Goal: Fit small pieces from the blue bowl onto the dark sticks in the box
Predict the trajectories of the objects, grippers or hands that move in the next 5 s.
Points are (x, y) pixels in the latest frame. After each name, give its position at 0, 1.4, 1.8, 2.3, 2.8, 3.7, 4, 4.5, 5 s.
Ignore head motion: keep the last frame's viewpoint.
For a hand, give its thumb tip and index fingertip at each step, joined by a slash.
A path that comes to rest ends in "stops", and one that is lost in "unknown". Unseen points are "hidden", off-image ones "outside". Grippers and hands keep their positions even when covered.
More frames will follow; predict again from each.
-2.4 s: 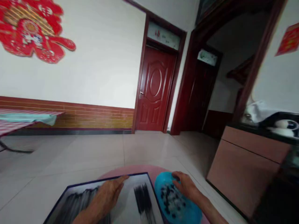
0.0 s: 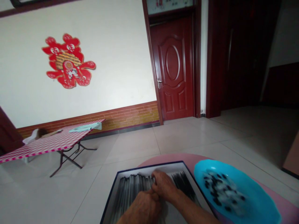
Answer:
translucent pen barrel: hidden (154, 185) (162, 194) (152, 169) (136, 176) (135, 175) (138, 173) (135, 175) (136, 175)
left hand: (156, 210)/(157, 212) (158, 205)/(157, 206) (157, 203)/(157, 205) (150, 183)/(151, 170) (144, 175)/(147, 174) (148, 170)/(150, 170) stops
right hand: (156, 184)/(152, 179) (159, 181)/(154, 178) (158, 179)/(152, 176) (152, 163)/(151, 161) (151, 166)/(151, 174) (153, 164)/(153, 172) stops

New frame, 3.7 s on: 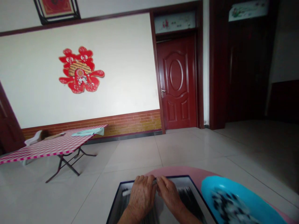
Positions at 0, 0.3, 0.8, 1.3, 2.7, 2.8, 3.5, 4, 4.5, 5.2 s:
translucent pen barrel: (139, 187) (141, 186) (139, 188) (140, 187) (138, 189) (138, 189) (138, 190) (138, 190) (135, 192) (134, 191)
right hand: (157, 177)/(157, 185) (158, 176)/(158, 184) (157, 176)/(158, 184) (157, 176)/(158, 184) (156, 175)/(156, 183) (155, 176)/(156, 183) (157, 175)/(156, 180) (160, 176)/(158, 180) (162, 173)/(164, 180) (171, 172)/(170, 177)

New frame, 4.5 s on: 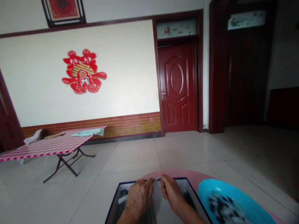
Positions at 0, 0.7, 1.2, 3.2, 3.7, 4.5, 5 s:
translucent pen barrel: (133, 193) (132, 192) (134, 192) (154, 181) (147, 179) (151, 182) (152, 181)
left hand: (151, 184)/(153, 181) (151, 184)/(152, 181) (152, 183)/(152, 183) (153, 185)/(160, 179) (147, 180)/(150, 177) (153, 180)/(155, 185) (154, 176)/(157, 185)
right hand: (161, 175)/(162, 182) (169, 174)/(168, 179) (187, 203)/(183, 208) (162, 167)/(162, 170) (154, 171)/(153, 175) (155, 170)/(155, 177) (156, 170)/(152, 175)

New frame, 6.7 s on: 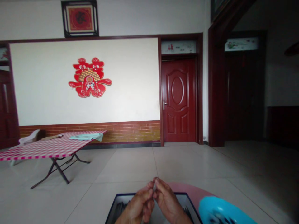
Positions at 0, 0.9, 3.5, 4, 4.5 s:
translucent pen barrel: (152, 194) (152, 194) (153, 189) (154, 196) (156, 204)
left hand: (153, 187)/(156, 197) (154, 187)/(156, 197) (157, 195)/(157, 202) unknown
right hand: (156, 180)/(152, 182) (158, 180)/(153, 185) (162, 177)/(158, 181) (170, 179)/(168, 177) (230, 223)/(214, 205)

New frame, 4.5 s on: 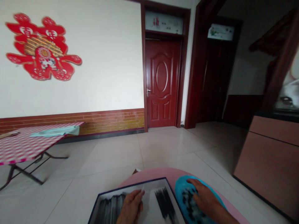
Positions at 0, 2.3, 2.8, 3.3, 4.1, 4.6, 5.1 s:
translucent pen barrel: hidden hidden hidden (135, 203) (123, 195) (120, 196) (122, 198)
right hand: (196, 195)/(186, 183) outside unknown

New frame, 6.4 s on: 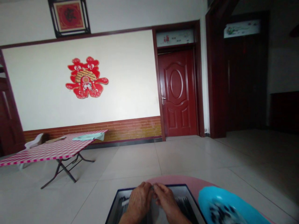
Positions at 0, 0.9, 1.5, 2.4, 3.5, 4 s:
left hand: (149, 190)/(151, 191) (149, 190)/(152, 191) (148, 189)/(151, 191) (149, 191)/(152, 193) (147, 191)/(150, 192) (147, 191)/(153, 185)
right hand: (153, 184)/(152, 186) (154, 183)/(153, 191) (154, 183)/(153, 191) (154, 183)/(152, 195) (156, 191)/(154, 191) (157, 195)/(154, 192)

